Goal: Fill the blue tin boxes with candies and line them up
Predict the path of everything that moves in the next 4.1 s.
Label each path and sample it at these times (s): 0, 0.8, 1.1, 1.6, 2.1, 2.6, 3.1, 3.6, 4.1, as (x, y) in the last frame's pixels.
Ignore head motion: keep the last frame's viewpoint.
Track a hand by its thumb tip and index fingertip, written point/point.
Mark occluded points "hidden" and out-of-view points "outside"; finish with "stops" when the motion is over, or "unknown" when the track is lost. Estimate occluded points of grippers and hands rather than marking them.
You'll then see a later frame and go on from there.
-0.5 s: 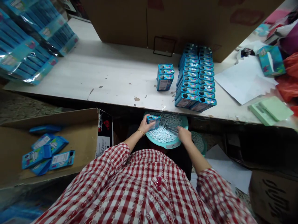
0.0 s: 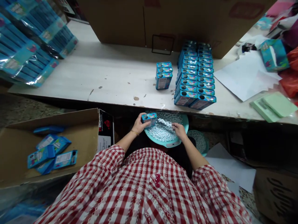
metal scoop: (166, 123) (165, 121) (183, 116) (178, 128) (174, 124) (176, 129) (169, 128) (163, 126) (171, 121)
blue tin box: (149, 118) (156, 122) (157, 111) (164, 86) stops
blue tin box: hidden hidden hidden hidden hidden (84, 124) (135, 144) (137, 145) (154, 122)
left hand: (150, 122)/(147, 115) (156, 126)/(156, 119) (157, 116)/(154, 107) (152, 94)/(145, 85) unknown
right hand: (173, 126)/(171, 125) (174, 121)/(171, 122) (193, 122)/(188, 118) (184, 135)/(184, 131) (177, 131)/(180, 127) (182, 132)/(182, 130) (173, 130)/(169, 127) (167, 126)/(165, 126) (178, 125)/(174, 124)

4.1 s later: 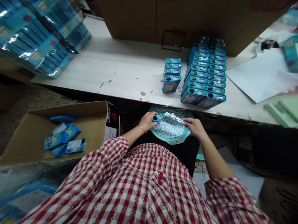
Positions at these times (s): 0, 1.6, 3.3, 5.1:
metal scoop: (176, 118) (173, 125) (172, 123) (172, 122)
left hand: (158, 123)/(158, 116) (165, 118)/(160, 116) (164, 119)/(162, 115) (158, 118)/(156, 112)
right hand: (183, 122)/(179, 121) (176, 126)/(173, 125) (173, 124)/(171, 123) (179, 124)/(175, 123)

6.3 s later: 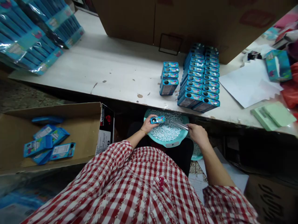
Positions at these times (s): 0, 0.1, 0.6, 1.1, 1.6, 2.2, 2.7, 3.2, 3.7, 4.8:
metal scoop: (179, 124) (177, 127) (170, 125) (171, 125) (178, 123) (169, 123) (182, 126) (184, 118) (161, 68) hidden
blue tin box: (158, 119) (157, 119) (151, 117) (159, 120) (158, 118) (160, 120) (166, 103) (167, 91) (169, 88) (179, 64)
left hand: (159, 124)/(157, 117) (158, 124)/(156, 117) (152, 121)/(151, 115) (157, 124)/(159, 118) (160, 124)/(158, 117) (161, 124)/(160, 118) (167, 106)/(165, 97) (168, 100)/(161, 77) (169, 92)/(166, 76) (132, 72)/(124, 62)
right hand: (191, 128)/(186, 126) (187, 131)/(182, 128) (178, 128)/(174, 127) (181, 127)/(175, 123) (189, 128)/(184, 123) (179, 128)/(175, 123) (192, 132)/(187, 127) (193, 126)/(188, 121) (166, 71)/(169, 68) unknown

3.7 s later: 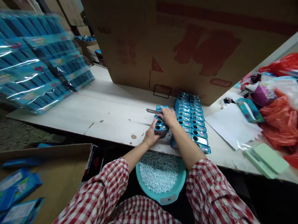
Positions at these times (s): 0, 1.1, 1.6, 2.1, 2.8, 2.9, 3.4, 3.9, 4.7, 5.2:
metal scoop: (154, 111) hidden hidden (152, 159) (166, 171) (167, 174) (174, 177) (164, 172) (168, 163) (161, 167)
blue tin box: (162, 129) (169, 107) stops
blue tin box: (162, 118) hidden hidden hidden hidden hidden (172, 100) stops
blue tin box: (162, 108) hidden hidden hidden hidden hidden (173, 95) stops
blue tin box: hidden hidden hidden (41, 183) (54, 184) (40, 189) (127, 214) (119, 213) (151, 163) (156, 166)
blue tin box: (27, 185) (27, 185) (27, 185) (54, 165) (58, 169) stops
blue tin box: hidden hidden hidden (32, 197) (78, 182) stops
left hand: (161, 134)/(158, 119) (127, 117)/(122, 108) (1, 187)/outside (45, 181)/(44, 180) (73, 175)/(67, 163) (67, 177)/(58, 164) (122, 223)/(133, 200) outside/(128, 196) (150, 166)/(149, 157) (154, 169)/(154, 159)

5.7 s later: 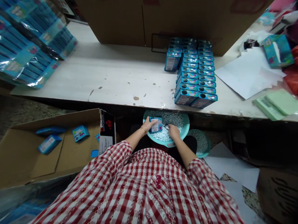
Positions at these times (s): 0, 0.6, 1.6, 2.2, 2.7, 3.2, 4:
metal scoop: (167, 127) (172, 121) (166, 126) (170, 122) (169, 121) (167, 126) (166, 120)
left hand: (157, 120)/(153, 119) (155, 123)/(153, 116) (158, 121)/(154, 119) (157, 124)/(156, 118) (158, 124)/(157, 118) (160, 122)/(156, 119) (160, 125)/(159, 118)
right hand: (172, 128)/(168, 127) (178, 125)/(175, 125) (169, 128)/(166, 126) (179, 125)/(173, 124) (181, 122)/(177, 123) (169, 128)/(167, 127) (178, 122)/(173, 122)

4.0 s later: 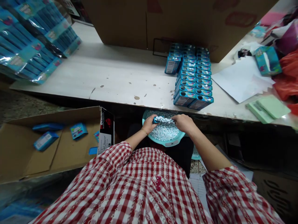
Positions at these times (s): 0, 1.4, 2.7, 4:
metal scoop: (165, 119) (168, 123) (166, 129) (173, 129)
blue tin box: (158, 121) (153, 116) (158, 96) hidden
left hand: (159, 124)/(158, 118) (153, 121)/(151, 115) (160, 98)/(155, 91) (148, 143)/(144, 137)
right hand: (176, 121)/(171, 121) (176, 125)/(173, 124) (174, 134)/(170, 128) (180, 127)/(174, 127)

